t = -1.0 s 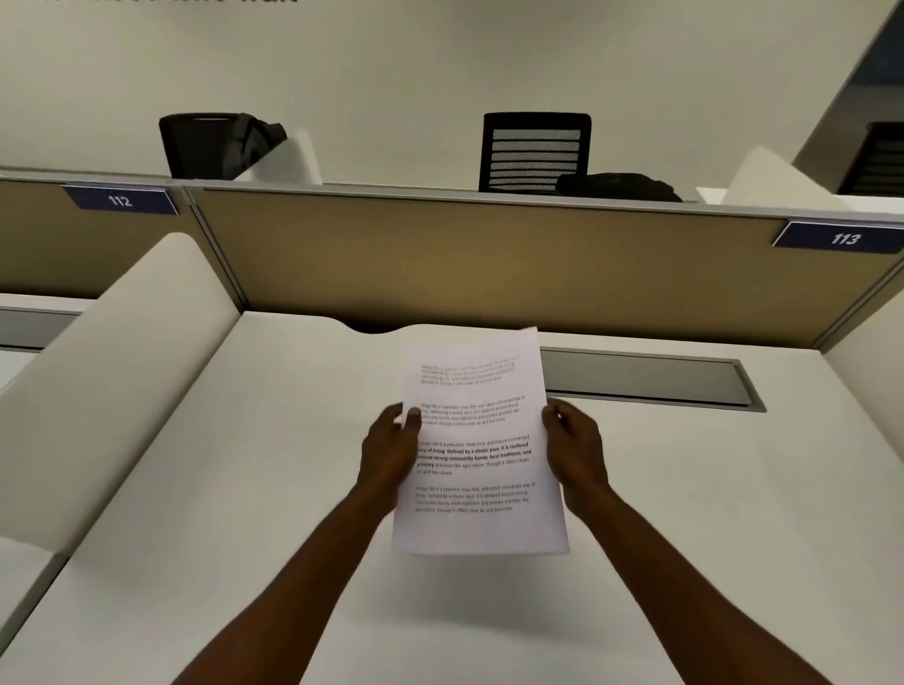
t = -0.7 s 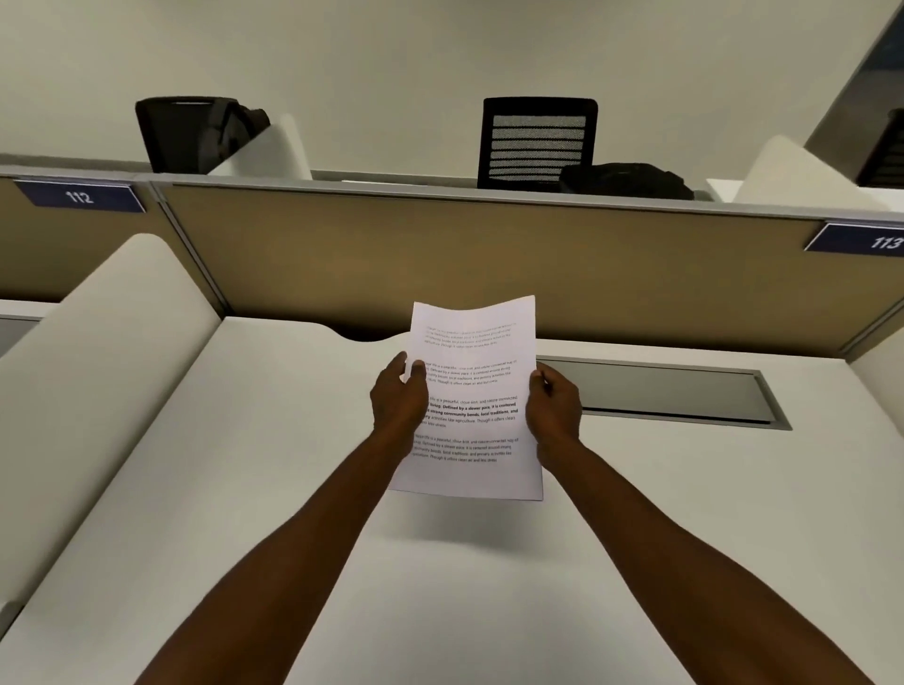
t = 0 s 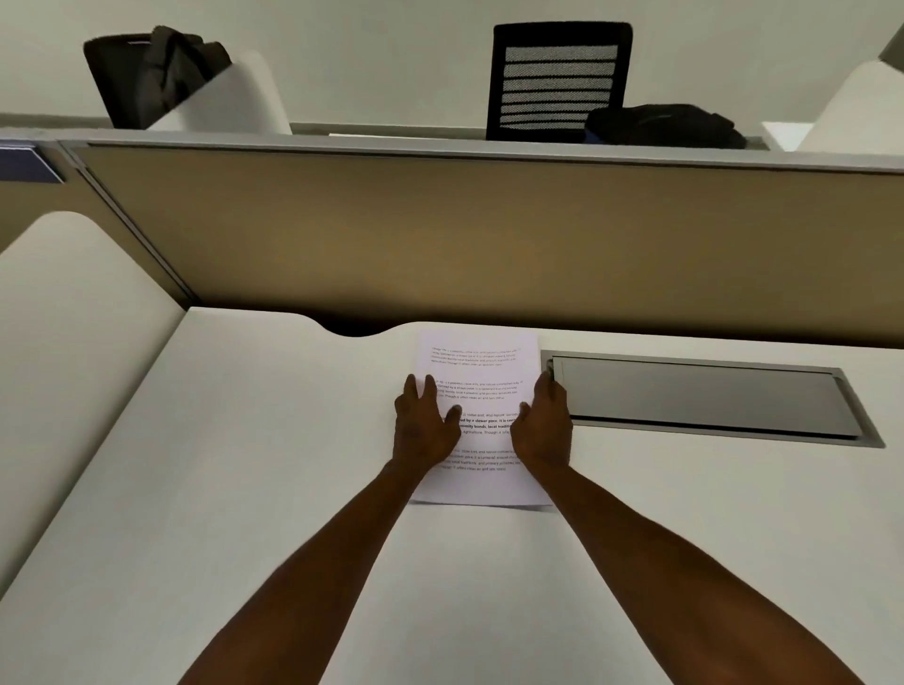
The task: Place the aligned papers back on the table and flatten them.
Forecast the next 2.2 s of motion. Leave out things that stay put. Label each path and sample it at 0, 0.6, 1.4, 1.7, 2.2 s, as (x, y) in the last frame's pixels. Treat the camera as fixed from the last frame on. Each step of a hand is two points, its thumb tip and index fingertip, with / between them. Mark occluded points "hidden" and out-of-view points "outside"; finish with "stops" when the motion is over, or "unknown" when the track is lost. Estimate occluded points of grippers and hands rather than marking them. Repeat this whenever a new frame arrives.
left hand: (457, 406)/(425, 376) (477, 434)/(444, 387) (471, 431)/(440, 389) stops
right hand: (523, 406)/(545, 378) (489, 421)/(525, 390) (484, 424)/(518, 396) stops

